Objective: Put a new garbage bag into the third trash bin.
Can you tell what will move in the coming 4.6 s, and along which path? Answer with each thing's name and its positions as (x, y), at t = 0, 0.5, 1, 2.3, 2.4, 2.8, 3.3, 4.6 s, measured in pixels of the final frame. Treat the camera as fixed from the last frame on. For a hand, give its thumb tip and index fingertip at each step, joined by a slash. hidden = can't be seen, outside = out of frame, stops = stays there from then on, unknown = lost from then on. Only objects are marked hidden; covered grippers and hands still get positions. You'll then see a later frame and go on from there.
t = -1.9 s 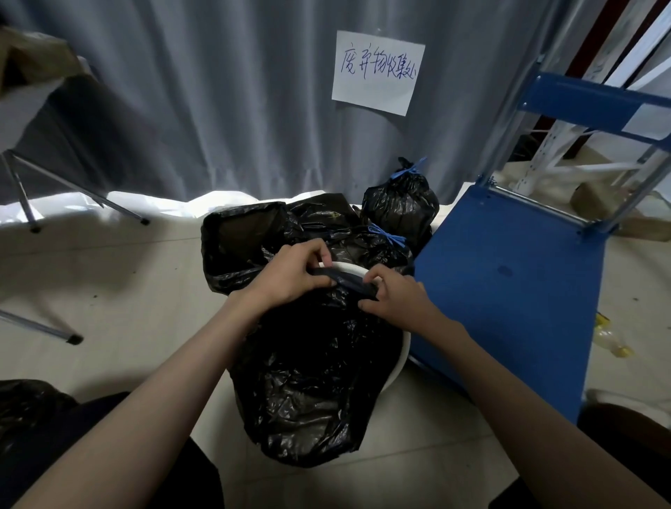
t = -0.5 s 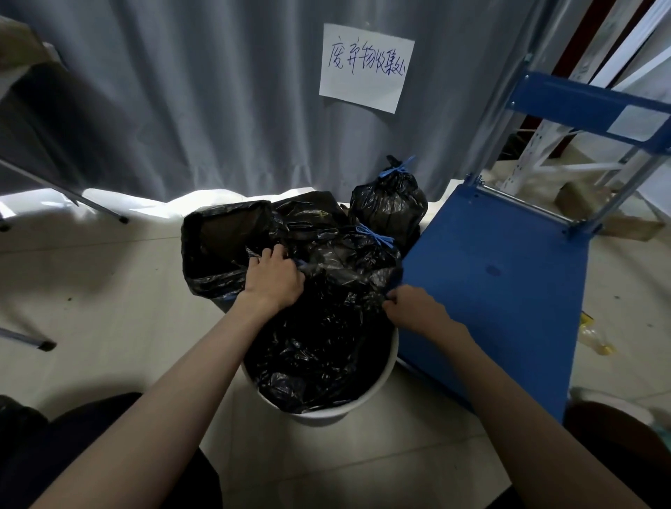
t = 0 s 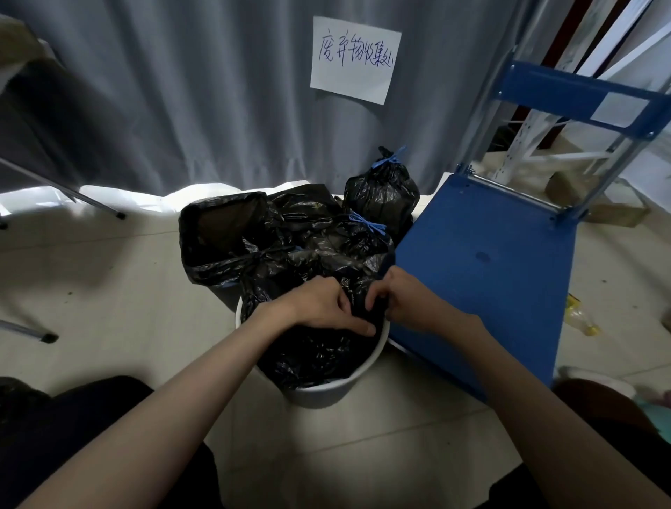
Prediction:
black garbage bag: (312, 334) (320, 327) (316, 304) (322, 319) (323, 318) (321, 319) (326, 320) (316, 321)
left hand: (371, 330)/(345, 328) (353, 292)/(346, 306) (368, 346)/(376, 337) (312, 362)/(312, 311) (310, 344)/(315, 301) (302, 304)/(311, 301) (315, 318)/(322, 287) (282, 395)/(266, 385)
right hand: (390, 312)/(370, 310) (372, 315)/(367, 298) (407, 328)/(398, 330) (359, 308)/(358, 319) (350, 311)/(357, 312) (363, 310)/(357, 295) (373, 294)/(357, 303) (347, 395)/(347, 372)

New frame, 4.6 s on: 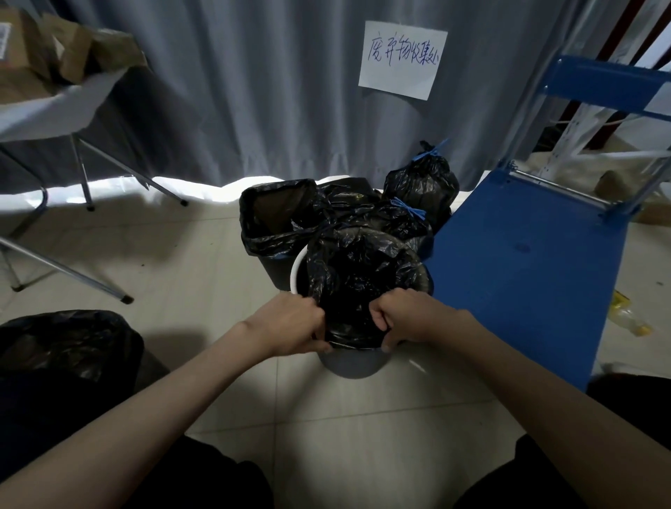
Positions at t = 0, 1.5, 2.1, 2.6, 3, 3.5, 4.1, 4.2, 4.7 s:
left hand: (330, 341)/(315, 334) (278, 273)/(278, 265) (284, 271)/(282, 264) (316, 246)/(313, 239) (299, 235)/(302, 233) (312, 235)/(314, 235) (347, 241)/(347, 223) (346, 240)/(338, 224) (327, 279)/(323, 275)
right hand: (387, 349)/(388, 328) (331, 295)/(324, 284) (346, 306)/(363, 304) (382, 275)/(378, 282) (415, 286)/(405, 287) (411, 286)/(406, 259) (427, 285)/(409, 251) (426, 283)/(410, 252) (415, 288)/(415, 257)

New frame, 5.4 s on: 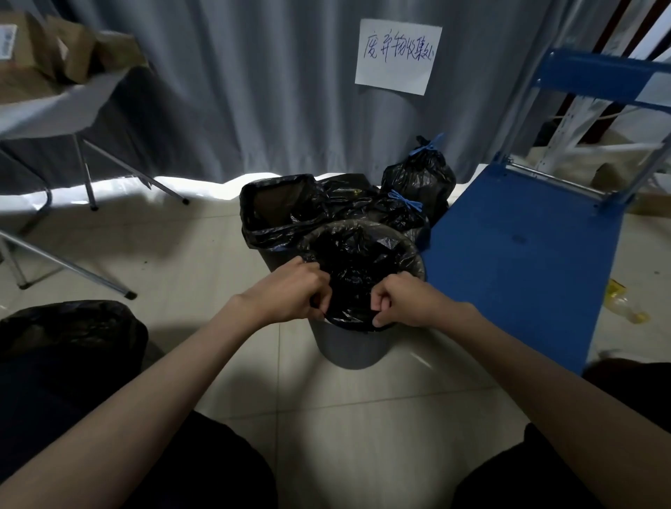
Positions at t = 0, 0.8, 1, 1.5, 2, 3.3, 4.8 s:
black garbage bag: (356, 273) (361, 274) (357, 270) (354, 268) (331, 276) (317, 281) (328, 285)
round gray trash bin with white rim: (354, 302) (355, 298) (354, 297) (349, 294) (324, 294) (314, 294) (327, 295)
left hand: (322, 316)/(321, 308) (371, 311)/(356, 304) (401, 312)/(392, 295) (407, 307)/(401, 300) (344, 336)/(344, 314) (387, 309)/(368, 295) (389, 317)/(384, 309)
right hand: (371, 325)/(377, 315) (421, 274)/(420, 280) (429, 296)/(430, 287) (413, 301)/(416, 293) (409, 284)/(403, 285) (383, 285)/(381, 282) (402, 282)/(398, 283)

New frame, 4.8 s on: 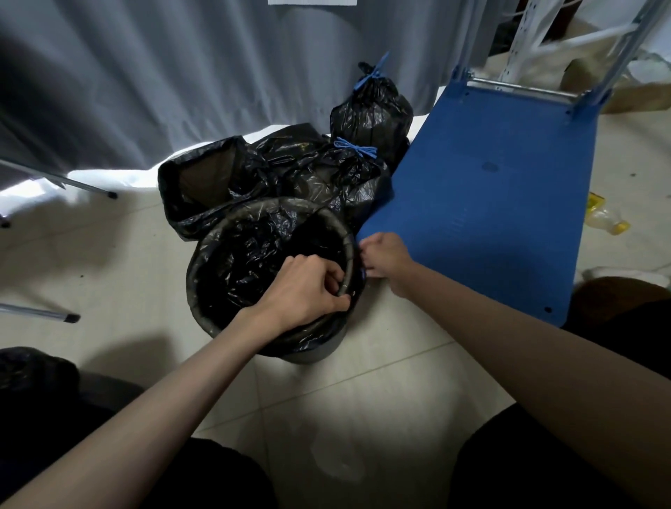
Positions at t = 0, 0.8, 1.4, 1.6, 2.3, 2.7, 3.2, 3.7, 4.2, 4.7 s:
black garbage bag: (275, 273) (278, 278) (283, 285) (284, 287) (294, 283) (292, 284) (286, 285) (172, 313) (97, 319) (97, 319)
round gray trash bin with white rim: (278, 283) (281, 286) (285, 293) (287, 293) (299, 290) (296, 293) (291, 298) (184, 328) (114, 338) (114, 338)
left hand: (350, 298)/(343, 289) (356, 317)/(337, 295) (358, 319)/(346, 310) (357, 323)/(344, 315) unknown
right hand: (364, 247)/(359, 251) (356, 234)/(349, 236) (354, 248)/(347, 250) (364, 253)/(367, 261) (324, 304)/(335, 281) (316, 324)/(351, 322) (356, 307)/(346, 236) (243, 329)/(227, 252) (213, 327)/(195, 279) (188, 301)/(151, 254)

